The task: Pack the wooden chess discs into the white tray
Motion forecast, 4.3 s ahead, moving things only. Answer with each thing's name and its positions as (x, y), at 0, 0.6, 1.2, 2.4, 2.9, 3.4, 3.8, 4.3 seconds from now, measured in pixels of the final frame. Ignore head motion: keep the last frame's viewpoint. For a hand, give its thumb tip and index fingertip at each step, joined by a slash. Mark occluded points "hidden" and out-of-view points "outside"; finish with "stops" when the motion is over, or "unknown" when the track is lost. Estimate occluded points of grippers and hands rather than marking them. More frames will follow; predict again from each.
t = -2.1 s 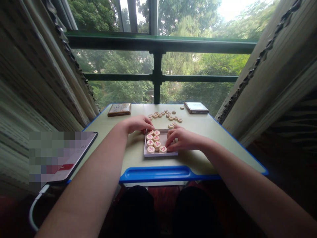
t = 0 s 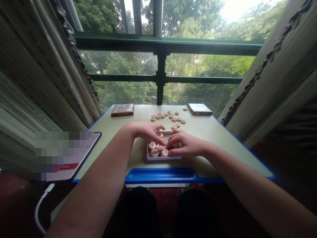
left hand: (163, 144)/(165, 129) (159, 148)/(164, 131) (158, 134)/(158, 129) (157, 135)/(159, 134) (155, 129)/(162, 128) (157, 129)/(163, 129) (156, 129)/(163, 129) (159, 126)/(163, 127)
right hand: (168, 154)/(167, 153) (170, 152)/(165, 152) (168, 141)/(164, 138) (177, 140)/(173, 140) (165, 137)/(169, 145) (164, 137)/(168, 145) (164, 137)/(168, 145) (162, 139)/(167, 145)

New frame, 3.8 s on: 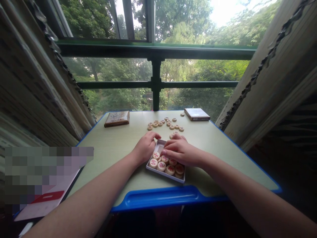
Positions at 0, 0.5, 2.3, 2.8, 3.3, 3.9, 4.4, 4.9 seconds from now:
wooden chess disc with red character: hidden hidden (180, 159) (180, 161) (180, 162) (180, 162) (180, 163) (160, 165)
left hand: (153, 141)/(160, 140) (156, 138)/(161, 138) (165, 149)/(172, 153) (164, 147)/(169, 156) (164, 147)/(170, 159) (160, 145)/(166, 153) (162, 150)/(169, 158) (155, 140)/(163, 142)
right hand: (162, 152)/(167, 160) (160, 155)/(166, 160) (184, 163)/(177, 161) (184, 165)/(178, 165) unknown

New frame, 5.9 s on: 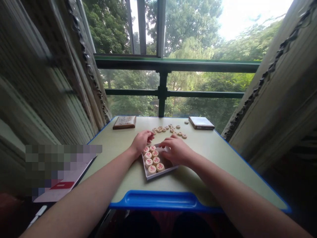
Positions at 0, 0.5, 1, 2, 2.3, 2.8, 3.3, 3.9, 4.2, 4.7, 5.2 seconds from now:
right hand: (162, 151)/(160, 149) (161, 152)/(156, 151) (164, 158)/(161, 160) (163, 171)/(164, 169) (163, 170)/(163, 169) (169, 146)/(164, 140) (171, 146)/(167, 146) (173, 147)/(169, 146) (171, 166)/(168, 167) (169, 158)/(167, 155) (165, 153)/(165, 153)

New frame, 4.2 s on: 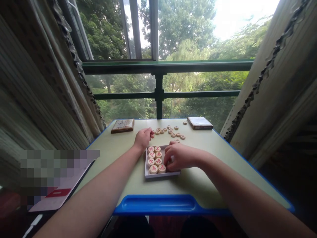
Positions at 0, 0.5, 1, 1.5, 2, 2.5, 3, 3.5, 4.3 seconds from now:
left hand: (151, 128)/(155, 134) (153, 129)/(156, 136) (152, 129)/(155, 136) (153, 129)/(156, 137) (150, 129)/(153, 133) (150, 137)/(153, 133) (148, 137)/(153, 135) (152, 136)/(151, 135) (152, 136)/(152, 133)
right hand: (169, 167)/(166, 169) (166, 159)/(164, 157) (162, 155)/(163, 155) (163, 150)/(160, 152) (171, 140)/(166, 141) (175, 141)/(171, 137) (173, 141)/(168, 142) (173, 141)/(166, 140) (171, 142)/(167, 139)

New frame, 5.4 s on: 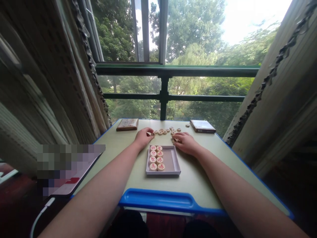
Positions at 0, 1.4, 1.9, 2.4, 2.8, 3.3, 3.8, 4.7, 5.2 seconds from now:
left hand: (154, 136)/(154, 132) (153, 135)/(157, 132) (156, 135)/(156, 132) (156, 135)/(155, 131) (156, 136)/(155, 132) (157, 137)/(155, 134) (156, 136)/(158, 131) (159, 137)/(162, 135) (158, 137)/(161, 134)

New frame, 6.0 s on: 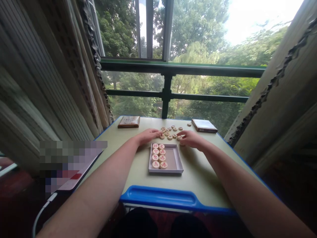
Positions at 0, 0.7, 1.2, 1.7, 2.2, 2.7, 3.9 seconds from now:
left hand: (163, 132)/(164, 134) (162, 137)/(163, 134) (164, 131)/(165, 130) (160, 124)/(164, 127) (157, 123)/(159, 128) (157, 124)/(158, 129) (161, 128)/(161, 133)
right hand: (181, 142)/(177, 136) (183, 143)/(179, 138) (182, 134)/(178, 131) (179, 123)/(180, 123) (179, 129)/(176, 129) (178, 131)/(174, 129) (177, 129)/(174, 127)

